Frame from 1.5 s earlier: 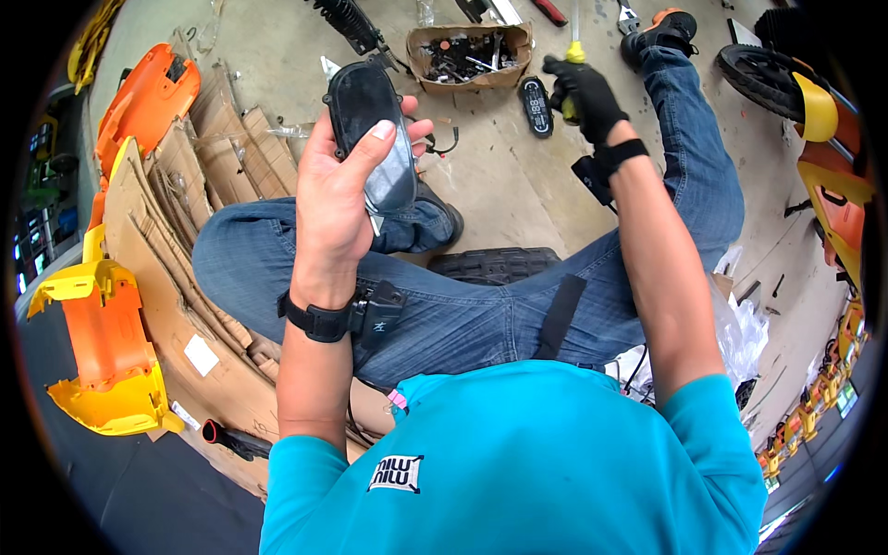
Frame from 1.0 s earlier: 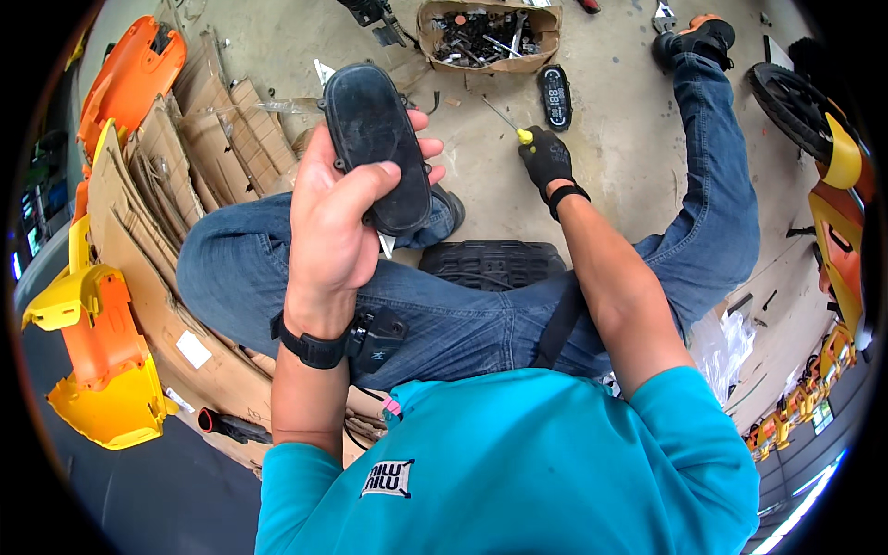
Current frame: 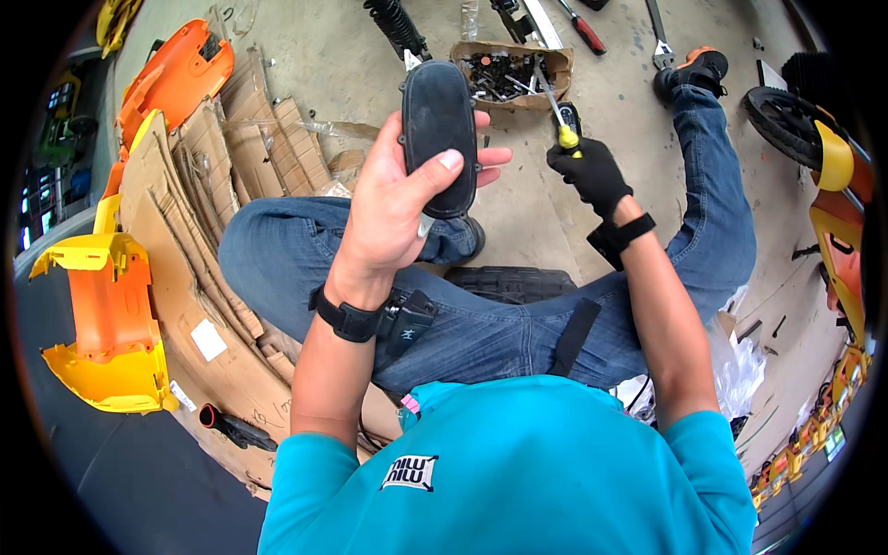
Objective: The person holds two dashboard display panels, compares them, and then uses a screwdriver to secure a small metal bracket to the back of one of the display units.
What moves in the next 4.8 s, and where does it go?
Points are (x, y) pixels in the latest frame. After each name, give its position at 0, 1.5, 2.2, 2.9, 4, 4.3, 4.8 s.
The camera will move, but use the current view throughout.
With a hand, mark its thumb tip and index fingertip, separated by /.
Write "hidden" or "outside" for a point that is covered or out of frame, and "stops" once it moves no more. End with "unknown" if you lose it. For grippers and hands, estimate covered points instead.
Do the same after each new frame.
black oval dashboard display with metal bracket: (440, 137) (495, 156) (498, 160) (505, 167) (493, 144) (460, 131) (459, 129)
yellow-handled screwdriver: (566, 133) (585, 123) (590, 122) (602, 126) (601, 136) (635, 131) (622, 172)
left hand: (458, 151)/(459, 105) (497, 196)/(500, 116) (495, 197)/(504, 119) (498, 205)/(513, 131) (498, 192)/(493, 116) (471, 172)/(446, 94) (464, 171)/(439, 86)
right hand: (552, 160)/(555, 162) (521, 150)/(528, 123) (525, 148)/(534, 124) (533, 151)/(552, 126) (580, 178)/(580, 138) (623, 182)/(625, 157) (650, 230)/(661, 184)

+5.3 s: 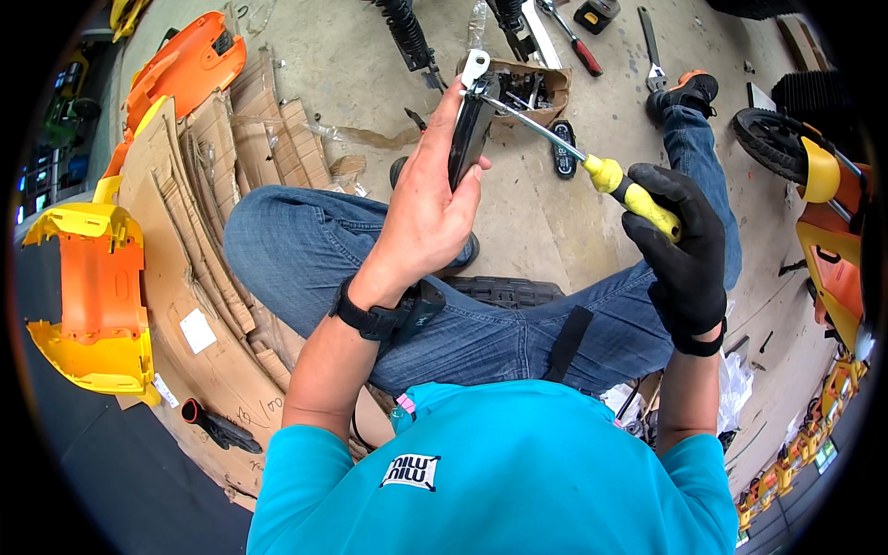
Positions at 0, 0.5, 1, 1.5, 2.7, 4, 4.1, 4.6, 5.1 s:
yellow-handled screwdriver: (602, 172) (603, 174) (608, 180) (607, 182) (591, 195) (603, 177) (603, 176) (604, 169) (600, 175)
left hand: (470, 171)/(457, 80) (470, 173)/(461, 82) (464, 176)/(471, 82) (464, 176)/(471, 86) (462, 172)/(459, 90) (467, 175)/(470, 95) stops
right hand: (627, 224)/(636, 182) (626, 224)/(637, 182) (643, 224)/(640, 189) (637, 231)/(638, 195) (621, 250)/(633, 215) (641, 225)/(641, 194) (643, 219)/(645, 187) (641, 211)/(651, 179) (634, 217)/(634, 186)

